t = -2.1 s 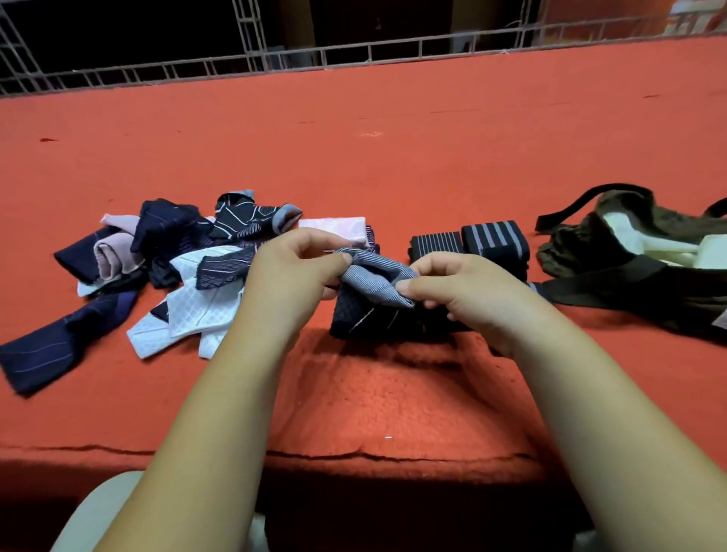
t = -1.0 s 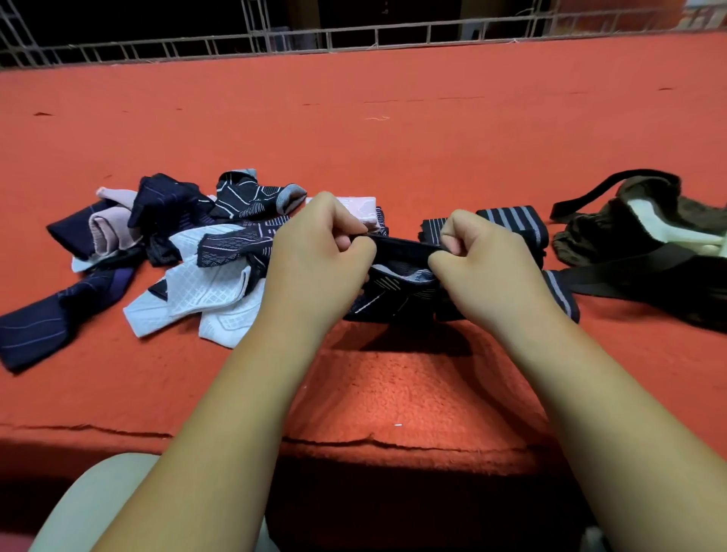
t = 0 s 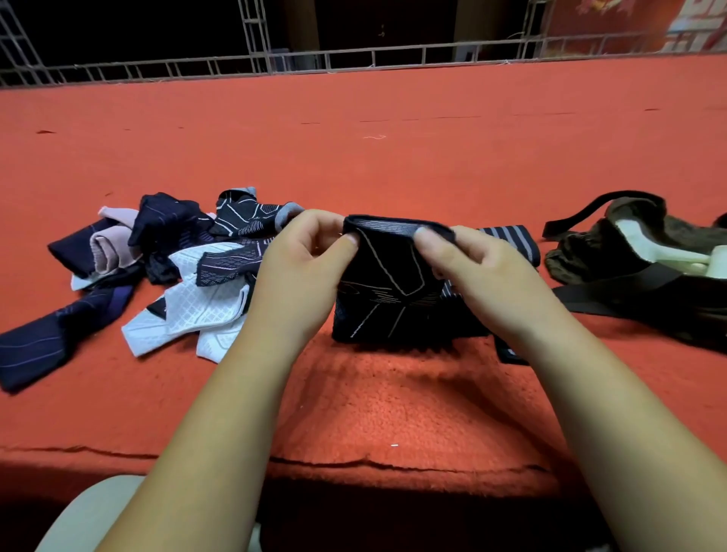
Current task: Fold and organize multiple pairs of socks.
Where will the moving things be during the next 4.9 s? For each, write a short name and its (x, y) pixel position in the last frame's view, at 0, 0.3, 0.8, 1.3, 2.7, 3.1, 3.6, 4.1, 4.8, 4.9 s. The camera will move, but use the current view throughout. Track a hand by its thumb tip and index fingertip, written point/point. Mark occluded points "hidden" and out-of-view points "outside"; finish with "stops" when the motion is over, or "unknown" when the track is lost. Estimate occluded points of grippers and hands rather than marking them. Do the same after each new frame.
black sock with white line pattern: (389, 285) (390, 279) (385, 284) (393, 301) (386, 287) (387, 282) (391, 274) (389, 292) (367, 249) (357, 233)
left hand: (355, 238)/(356, 239) (348, 222)/(358, 225) (353, 253)/(361, 245) (338, 270)/(355, 252) (358, 260)/(363, 256) (353, 283)/(361, 254) (323, 273)/(363, 259) (368, 288)/(375, 276) (345, 252)/(316, 232) (333, 240)/(318, 228)
right hand: (423, 237)/(422, 261) (441, 220)/(430, 240) (427, 263)/(417, 269) (442, 266)/(417, 245) (414, 265)/(409, 283) (412, 271)/(400, 261) (471, 214)/(396, 255) (415, 279)/(407, 251) (396, 253)/(413, 236) (387, 241)/(395, 236)

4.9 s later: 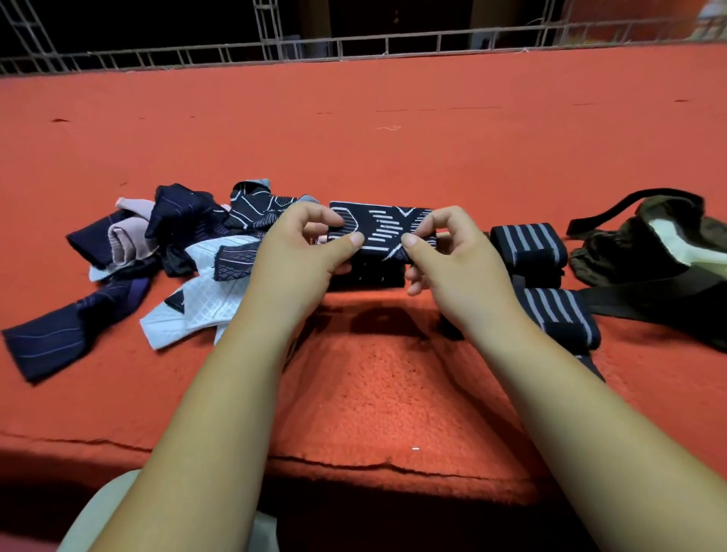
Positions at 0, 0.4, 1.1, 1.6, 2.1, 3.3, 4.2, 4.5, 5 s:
black sock with white line pattern: (381, 231) (346, 200) (353, 225) stops
black sock with purple pattern: hidden hidden hidden (298, 275) (297, 272) (360, 248) (412, 295) (412, 311) (412, 312)
left hand: (356, 238)/(339, 225) (314, 205)/(327, 199) (291, 237)/(294, 223) (296, 301)/(292, 274) (255, 308)/(280, 275) (320, 235)/(328, 206) (370, 263)/(380, 250) (346, 272)/(375, 257) (388, 278)/(387, 258)
right hand: (411, 239)/(419, 234) (383, 208)/(369, 197) (390, 223)/(394, 194) (328, 292)/(328, 315) (314, 288)/(310, 300) (400, 168)/(383, 163) (454, 265)/(443, 252) (473, 281)/(439, 264) (451, 284)/(448, 244)

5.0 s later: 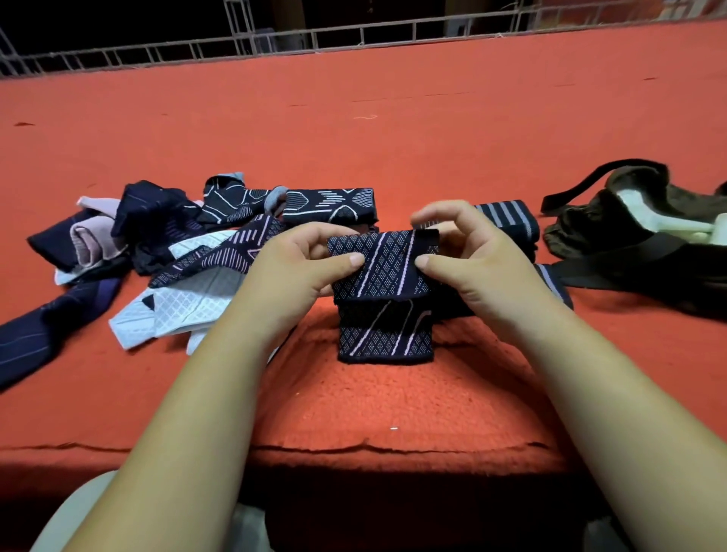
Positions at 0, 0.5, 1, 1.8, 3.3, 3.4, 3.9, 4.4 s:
black sock with purple pattern: (384, 294) (389, 271) (384, 260) (386, 272) (327, 200) (326, 202) (321, 196) (321, 196)
left hand: (358, 261)/(357, 240) (363, 249)/(364, 244) (354, 256)/(357, 245) (368, 282)/(372, 260) (293, 211)/(306, 206) (296, 213)/(306, 208) (271, 212)/(275, 201) (261, 299)/(275, 281)
right hand: (421, 263)/(415, 222) (413, 253)/(401, 232) (416, 257)/(404, 249) (414, 269)/(410, 249) (367, 197)/(345, 203) (364, 200)/(341, 207) (358, 190)/(349, 188) (320, 291)/(307, 294)

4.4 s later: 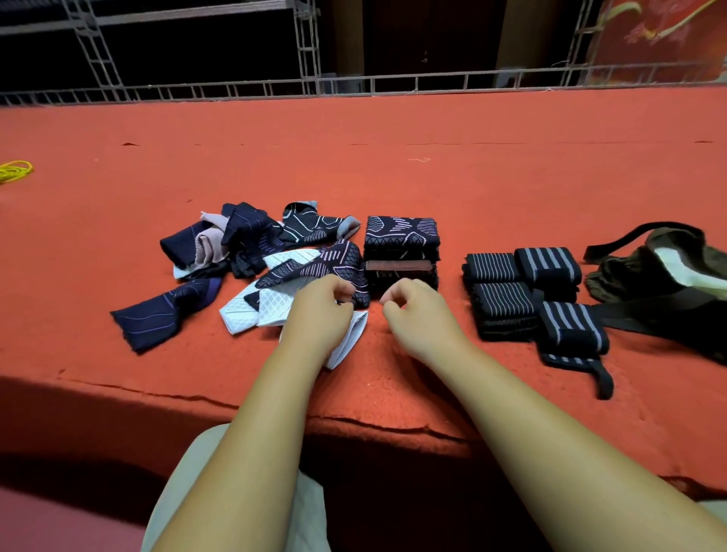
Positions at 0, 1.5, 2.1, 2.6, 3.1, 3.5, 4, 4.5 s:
black sock with purple pattern: (324, 265) (392, 283) (446, 315) (446, 318) (442, 328) (440, 328) (441, 323) (444, 305)
left hand: (344, 307)/(356, 294) (385, 255)/(385, 245) (428, 272)/(431, 278) (413, 281)/(422, 266) (413, 279)/(419, 268) (430, 304)/(424, 281) (419, 303)/(427, 289) (418, 299)/(426, 281)
right hand: (392, 306)/(383, 307) (429, 254)/(424, 246) (487, 287)/(491, 287) (487, 287)/(478, 272) (473, 301)/(477, 291) (465, 299)/(472, 276) (464, 296)/(465, 302) (472, 295)/(463, 286)

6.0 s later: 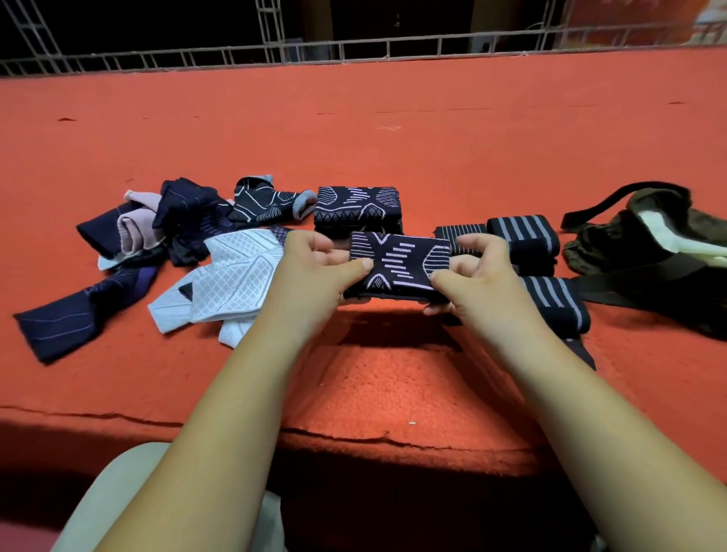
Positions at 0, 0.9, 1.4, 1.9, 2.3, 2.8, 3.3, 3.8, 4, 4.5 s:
black sock with purple pattern: (398, 266) (356, 194) stops
white sock with grey pattern: (237, 275) (237, 275) (237, 275) (249, 259) (256, 249) (293, 277) (406, 282) (425, 288) (423, 285) (425, 304)
left hand: (369, 263)/(336, 247) (326, 195)/(332, 189) (299, 192)/(297, 190) (282, 310)/(271, 290) (279, 260)/(280, 264) (272, 217)/(268, 215) (365, 254)/(370, 239) (388, 258)/(394, 236) (377, 262)/(393, 233) (357, 265)/(391, 255)
right hand: (436, 274)/(454, 246) (387, 188)/(382, 189) (394, 199)/(395, 170) (329, 295)/(319, 288) (310, 288)/(307, 247) (323, 246)/(323, 247) (446, 220)/(447, 231) (472, 270)/(459, 262) (473, 270)/(456, 250) (472, 255)/(455, 258)

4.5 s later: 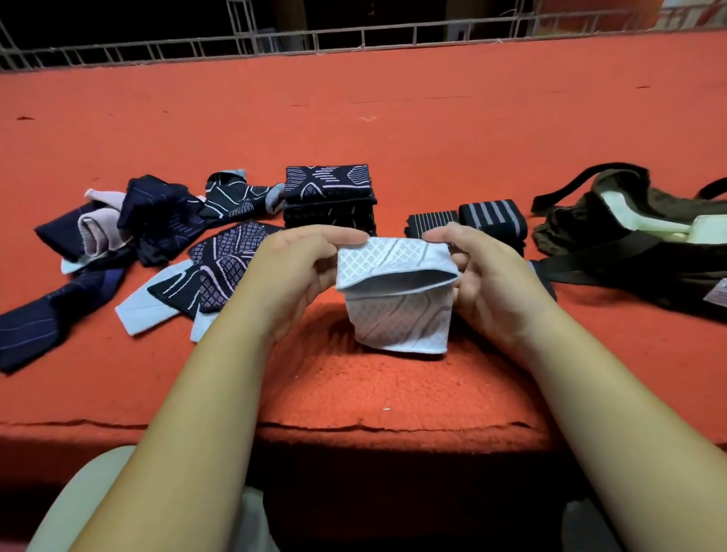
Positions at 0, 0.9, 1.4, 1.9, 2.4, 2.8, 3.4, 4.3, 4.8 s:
white sock with grey pattern: (399, 293) (400, 275) (396, 262) (399, 261) (392, 276) (387, 256) (381, 245) (322, 150) (323, 165)
left hand: (326, 256)/(359, 245) (373, 268)/(379, 254) (364, 242)/(371, 228) (352, 260)/(370, 238) (380, 283)/(392, 265) (365, 253)/(369, 246) (342, 240)/(320, 238) (292, 155)/(284, 138) (283, 178)/(293, 169)
right hand: (439, 241)/(423, 245) (421, 270)/(444, 206) (429, 253)/(410, 248) (438, 259)/(410, 247) (418, 278)/(415, 248) (417, 254)/(436, 227) (424, 242)/(437, 241) (368, 144)/(361, 125) (364, 166)/(351, 165)

